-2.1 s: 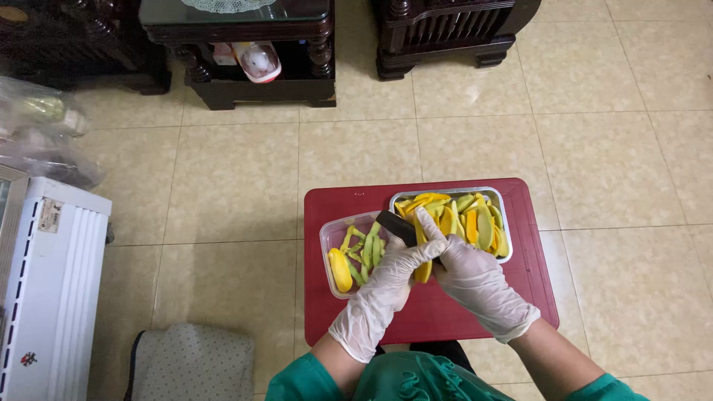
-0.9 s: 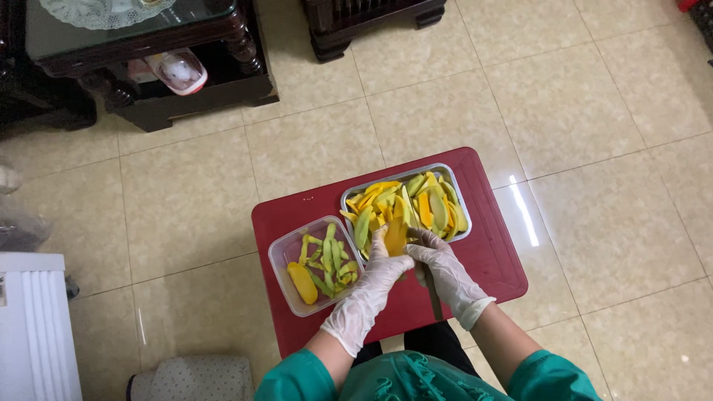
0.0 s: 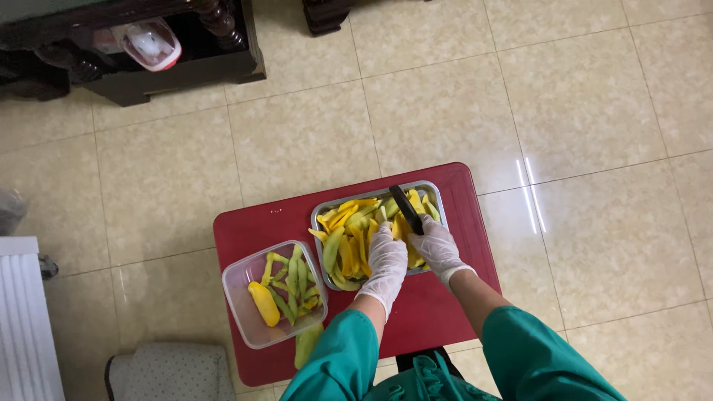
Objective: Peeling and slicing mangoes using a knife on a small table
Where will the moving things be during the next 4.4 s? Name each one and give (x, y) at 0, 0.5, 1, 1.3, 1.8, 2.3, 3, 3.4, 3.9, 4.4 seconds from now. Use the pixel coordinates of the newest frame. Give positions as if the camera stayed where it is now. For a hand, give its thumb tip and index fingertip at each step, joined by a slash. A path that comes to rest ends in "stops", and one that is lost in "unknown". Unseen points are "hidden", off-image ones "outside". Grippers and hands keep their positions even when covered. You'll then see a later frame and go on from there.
dark-bladed knife: (413, 221) (429, 231) (415, 258) (385, 290) (365, 333) (305, 337) (246, 371) (237, 391) (230, 376) (233, 367)
whole green mango: (308, 344) (308, 344) (308, 344) (316, 331) (308, 375) (272, 385) (246, 317) (235, 328) (243, 320) (232, 319)
left hand: (396, 237)/(389, 225) (392, 241)/(376, 215) (279, 366)/(279, 366) (337, 339)/(303, 330) (326, 392)/(303, 353) (291, 387)/(247, 352) (219, 293)/(254, 290) (202, 302)/(247, 298) (215, 295)/(254, 293) (204, 289)/(246, 294)
right hand: (408, 234)/(415, 217) (414, 230)/(422, 210) (403, 253)/(398, 231) (371, 289)/(369, 269) (346, 328)/(343, 319) (292, 326)/(293, 335) (249, 383)/(255, 312) outside/(238, 335) (235, 395)/(219, 331) (232, 389)/(217, 334)

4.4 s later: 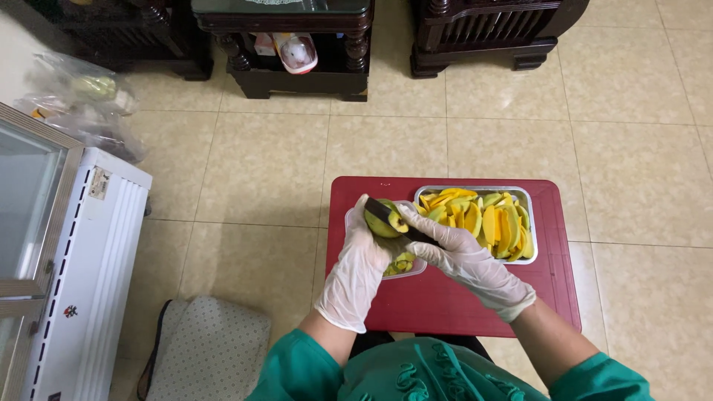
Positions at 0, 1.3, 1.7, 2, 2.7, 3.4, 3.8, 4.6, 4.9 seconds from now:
dark-bladed knife: (408, 228) (412, 232) (413, 225) (409, 215) (413, 201) (419, 203) (413, 202) (401, 227) (433, 263)
whole green mango: (383, 218) (393, 217) (387, 214) (389, 214) (392, 223) (386, 224) (385, 230) (357, 226) (362, 217)
left hand: (366, 192)/(394, 205) (384, 187)/(395, 195) (379, 183)/(387, 188) (383, 187)/(391, 182) (390, 185)/(407, 196) (397, 189)/(406, 202) (400, 198)/(404, 200) (349, 205)/(359, 210) (349, 192)/(370, 197)
right hand: (404, 244)/(401, 202) (401, 251)/(403, 194) (405, 246)/(409, 188) (400, 234)/(403, 179) (412, 222)/(414, 173) (418, 222)/(417, 178) (416, 217)/(414, 184) (400, 239)/(392, 216) (408, 236)/(402, 196)

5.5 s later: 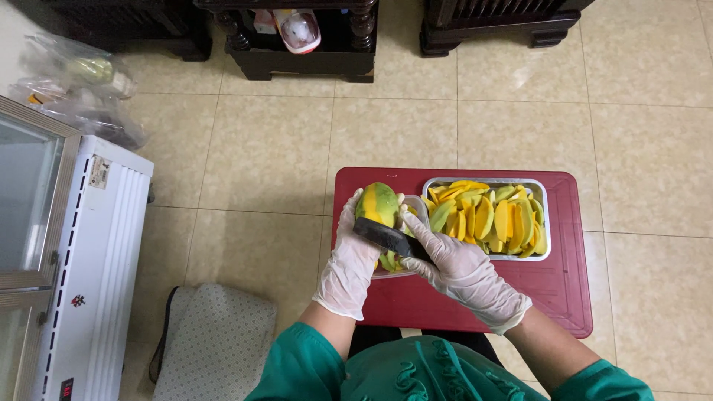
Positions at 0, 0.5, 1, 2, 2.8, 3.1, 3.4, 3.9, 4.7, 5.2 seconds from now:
dark-bladed knife: (401, 243) (419, 222) (417, 232) (406, 199) (413, 201) (410, 199) (423, 224) (416, 243) (406, 258) (397, 240)
whole green mango: (378, 212) (382, 208) (377, 199) (391, 212) (375, 212) (383, 231) (379, 250) (357, 247) (375, 226) (386, 231)
left hand: (366, 187)/(390, 194) (371, 183)/(396, 191) (362, 174)/(390, 180) (375, 179)/(393, 182) (372, 180)/(391, 191) (387, 196)/(401, 205) (390, 222)/(398, 233) (353, 222)/(359, 229) (371, 202)/(373, 203) (370, 200)/(376, 199)
right hand: (409, 264)/(408, 217) (409, 245)/(406, 186) (412, 250)/(409, 196) (397, 216)/(396, 172) (401, 218)/(400, 176) (403, 217)/(396, 181) (416, 232)/(408, 204) (400, 247)/(391, 219) (407, 276)/(402, 225) (398, 258)/(398, 211)

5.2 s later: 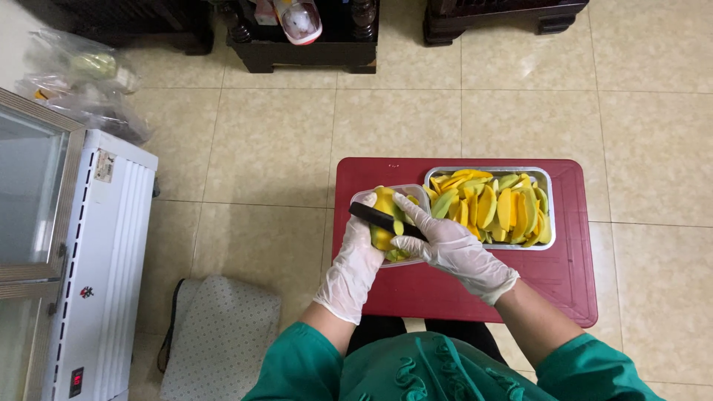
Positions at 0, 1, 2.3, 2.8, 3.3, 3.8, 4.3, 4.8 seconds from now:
dark-bladed knife: (397, 226) (408, 194) (422, 237) (403, 224) (409, 226) (420, 224) (405, 205) (413, 198)
whole green mango: (385, 218) (389, 218) (362, 235) (374, 203) (382, 200) stops
left hand: (370, 187)/(376, 186) (383, 183)/(393, 186) (363, 211)/(357, 214) (365, 173)/(381, 184) (377, 172)/(389, 182) (374, 174)/(379, 174) (372, 177)/(382, 171) (379, 170)/(389, 169)
right hand: (397, 244)/(398, 198) (395, 211)/(394, 176) (406, 234)/(397, 222) (398, 234)/(394, 188) (410, 247)/(408, 196) (420, 244)/(418, 195) (393, 219)/(396, 177) (403, 209)/(403, 174)

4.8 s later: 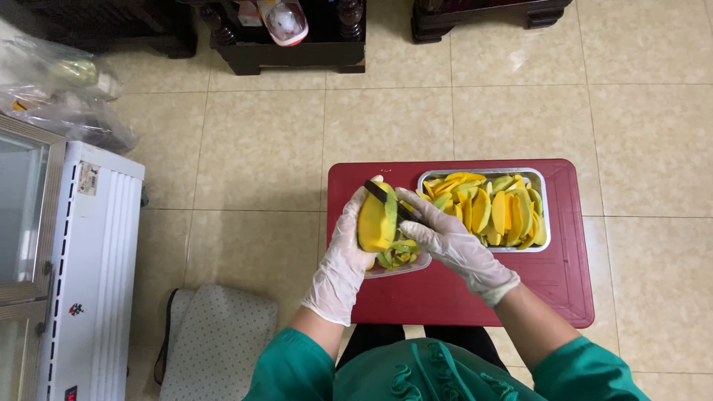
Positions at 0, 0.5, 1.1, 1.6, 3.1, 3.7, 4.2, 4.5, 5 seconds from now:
dark-bladed knife: (405, 211) (426, 232) (431, 257) (399, 248) (411, 224) (428, 253) (429, 254) (399, 253) (398, 246)
whole green mango: (377, 217) (385, 241) (358, 229) (367, 216) (375, 214) (364, 230) (360, 223) (362, 221) (374, 219)
left hand: (370, 181)/(380, 180) (384, 207)/(406, 221) (343, 203)/(364, 211) (358, 189)/(378, 201) (369, 184)/(380, 184) (350, 203)/(377, 213) (347, 202)/(373, 208) (349, 196)/(372, 204) (359, 189)/(382, 201)
right hand: (396, 224)/(395, 186) (394, 207)/(388, 187) (409, 234)/(404, 218) (402, 270)/(399, 219) (398, 237)/(397, 193) (406, 231)/(399, 216) (405, 236)/(408, 208) (395, 275)/(389, 216) (406, 271)/(401, 218)

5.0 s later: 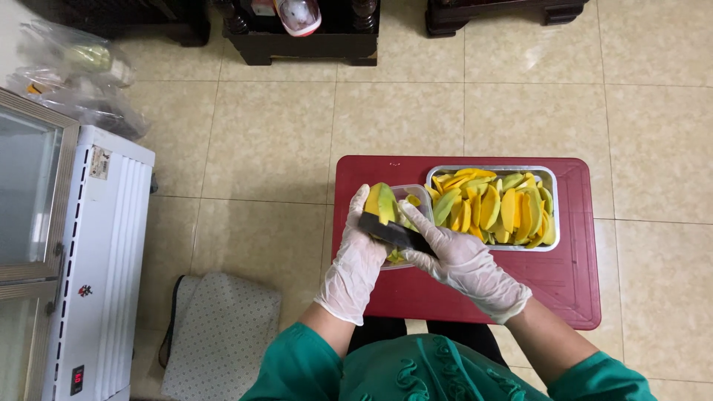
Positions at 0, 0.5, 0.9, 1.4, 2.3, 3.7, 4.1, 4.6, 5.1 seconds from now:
dark-bladed knife: (404, 237) (399, 214) (409, 209) (412, 200) (433, 275) (399, 256) (409, 251) (417, 241) (420, 236)
whole green mango: (381, 211) (394, 217) (393, 215) (394, 226) (375, 247) (382, 229) (380, 226) (387, 225) (390, 228)
left hand: (367, 180)/(390, 193) (375, 183)/(392, 188) (386, 189)/(403, 188) (388, 187)/(398, 184) (359, 229)/(386, 229) (369, 199)/(392, 206) (367, 198)/(387, 204) (370, 199)/(391, 199) (380, 203)/(395, 199)
right hand: (411, 263)/(408, 210) (390, 230)/(394, 179) (392, 224)/(398, 179) (403, 219)/(405, 178) (412, 246)/(411, 259) (397, 269)/(395, 211) (404, 268)/(405, 211) (410, 262)/(414, 214) (407, 251)/(410, 215)

